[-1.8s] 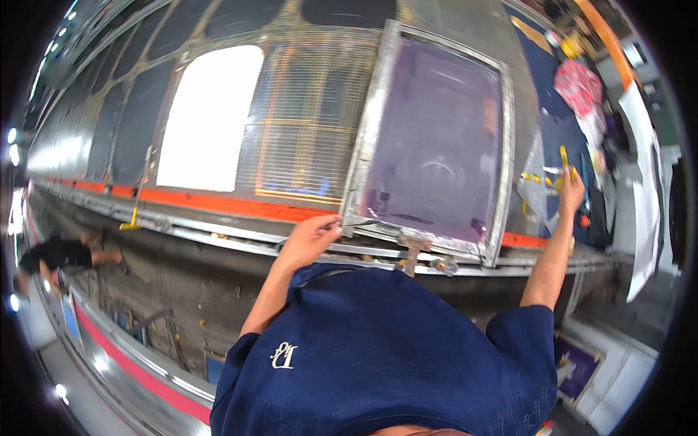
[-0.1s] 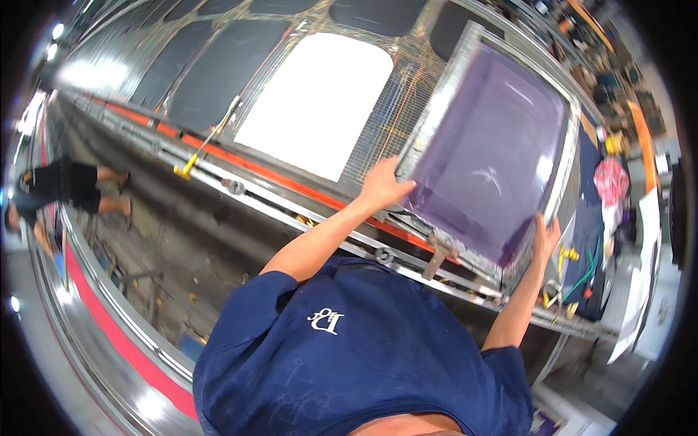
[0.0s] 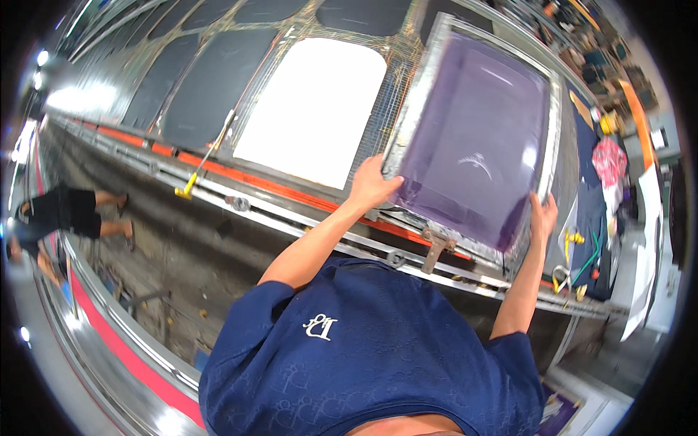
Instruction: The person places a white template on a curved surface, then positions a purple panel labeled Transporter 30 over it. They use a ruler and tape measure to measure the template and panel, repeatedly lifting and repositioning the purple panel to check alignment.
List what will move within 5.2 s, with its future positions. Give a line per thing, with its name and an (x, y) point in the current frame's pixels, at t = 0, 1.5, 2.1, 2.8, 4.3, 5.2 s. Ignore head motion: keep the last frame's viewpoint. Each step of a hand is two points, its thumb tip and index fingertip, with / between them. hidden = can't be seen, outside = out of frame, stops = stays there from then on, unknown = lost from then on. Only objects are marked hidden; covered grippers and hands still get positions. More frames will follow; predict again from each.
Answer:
purple printing screen with metal frame: (476, 142) (444, 160) (438, 160) (455, 163) stops
yellow and white tape measure: (568, 249) (568, 249) (568, 249) (540, 233) (598, 148) (532, 255)
left hand: (401, 180)/(386, 166) (360, 206)/(349, 180) (348, 195)/(342, 175) (520, 258)/(526, 229) (614, 140)/(622, 115) (430, 280)/(420, 280)
right hand: (534, 193)/(541, 190) (493, 209)/(510, 203) (532, 238)/(533, 236) (536, 265)/(535, 259) (648, 183)/(656, 162) (506, 267)/(516, 265)

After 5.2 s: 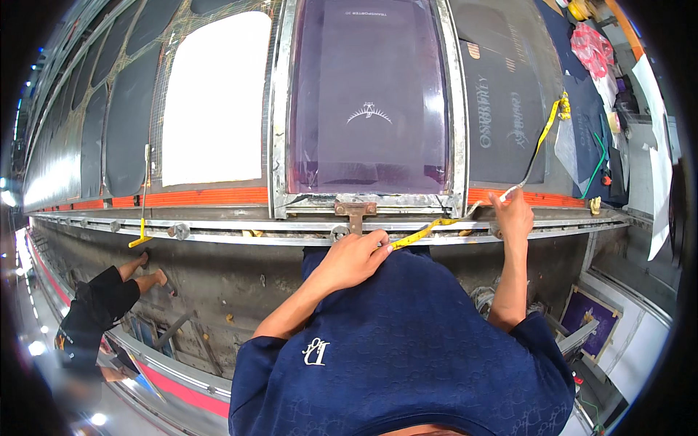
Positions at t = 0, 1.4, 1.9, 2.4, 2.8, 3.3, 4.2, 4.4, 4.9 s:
yellow and white tape measure: (521, 183) (481, 179) (468, 157) (456, 141) (430, 134) (423, 119) stops
left hand: (389, 248)/(380, 248) (374, 185)/(370, 188) (366, 181)/(365, 183) (364, 162)/(362, 167) (317, 134)/(310, 144) (297, 120)/(296, 120) (294, 120)/(282, 131) stops

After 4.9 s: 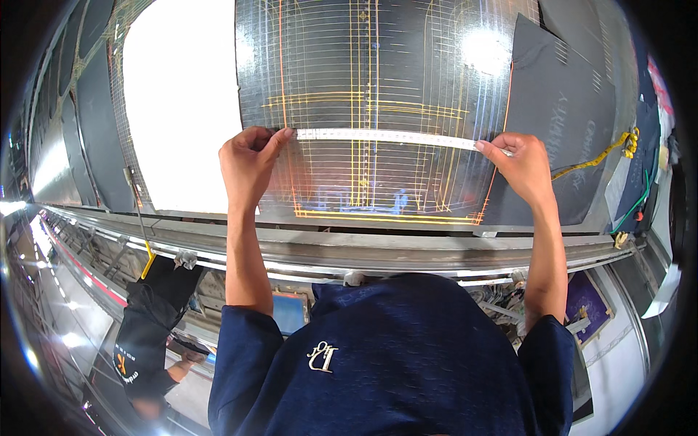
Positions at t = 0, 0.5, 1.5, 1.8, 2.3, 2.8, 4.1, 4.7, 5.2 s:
purple printing screen with metal frame: hidden hidden hidden hidden hidden (512, 222) (403, 96) (404, 94) hidden
left hand: (289, 129)/(278, 141) (288, 129)/(278, 142) (365, 164)/(369, 135) (360, 172)/(354, 134) unknown
right hand: (480, 144)/(492, 154) (479, 145)/(491, 153) (389, 182)/(390, 136) (456, 176)/(463, 137) unknown

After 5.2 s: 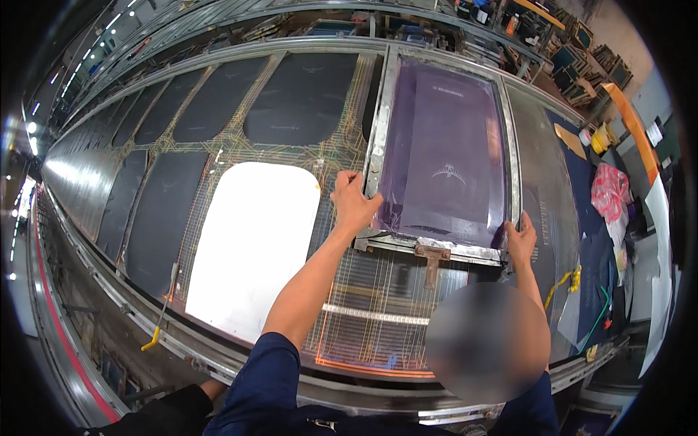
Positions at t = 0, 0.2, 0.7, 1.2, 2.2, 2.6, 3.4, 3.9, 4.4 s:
purple printing screen with metal frame: (447, 150) (441, 160) (435, 233) stops
yellow and white tape measure: (414, 320) (414, 320) (414, 320) (448, 319) (442, 332) stops
left hand: (378, 197)/(360, 181) (380, 198)/(363, 184) (358, 226)/(350, 216) (325, 304)/(317, 300) (318, 316)/(307, 321) (319, 316)/(308, 320) (320, 314)/(308, 318) stops
right hand: (509, 222)/(520, 209) (503, 221)/(514, 209) (504, 256)/(508, 248) (459, 319)/(466, 317) (449, 332)/(459, 332) stops

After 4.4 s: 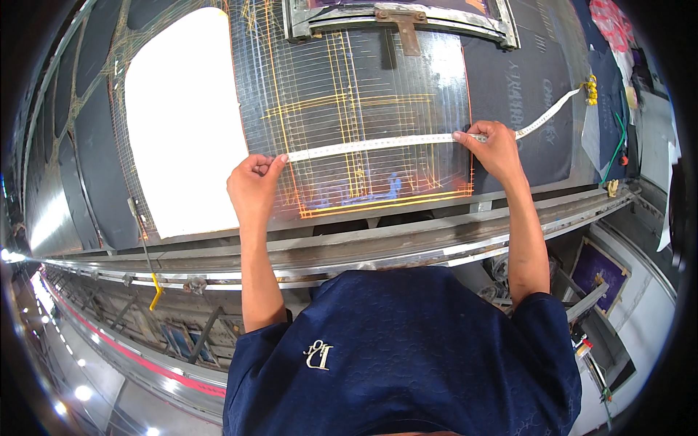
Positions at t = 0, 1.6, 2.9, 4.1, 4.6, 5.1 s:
purple printing screen with metal frame: (401, 9) (391, 11) (373, 105) (376, 114) stops
yellow and white tape measure: (447, 137) (528, 123) stops
left hand: (284, 158)/(268, 168) (296, 55)/(262, 43) (384, 203)/(381, 166) (385, 201)/(377, 163) (384, 202)/(374, 161) unknown
right hand: (455, 138)/(470, 138) (508, 46)/(527, 32) (488, 173)/(511, 148) (411, 195)/(407, 161) stops

